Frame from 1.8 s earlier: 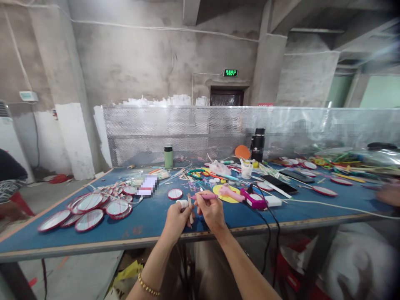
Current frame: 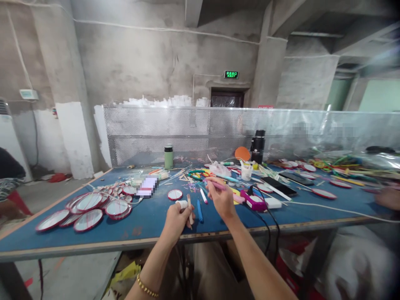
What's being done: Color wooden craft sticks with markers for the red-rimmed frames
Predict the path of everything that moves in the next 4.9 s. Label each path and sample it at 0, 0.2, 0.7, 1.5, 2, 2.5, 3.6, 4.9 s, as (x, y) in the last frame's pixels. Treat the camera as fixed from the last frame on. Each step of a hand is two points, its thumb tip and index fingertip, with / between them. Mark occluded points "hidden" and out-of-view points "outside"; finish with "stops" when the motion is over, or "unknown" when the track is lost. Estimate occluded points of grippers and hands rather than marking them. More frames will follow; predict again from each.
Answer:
pink marker: (216, 184) (207, 185) hidden hidden hidden hidden hidden hidden
blue marker: (199, 211) (199, 211) (199, 211) (213, 197) (211, 203) (207, 204) stops
right hand: (208, 182)/(204, 181) (207, 182)/(201, 182) (206, 186)/(203, 188) (206, 192)/(202, 194) (199, 199)/(199, 203) stops

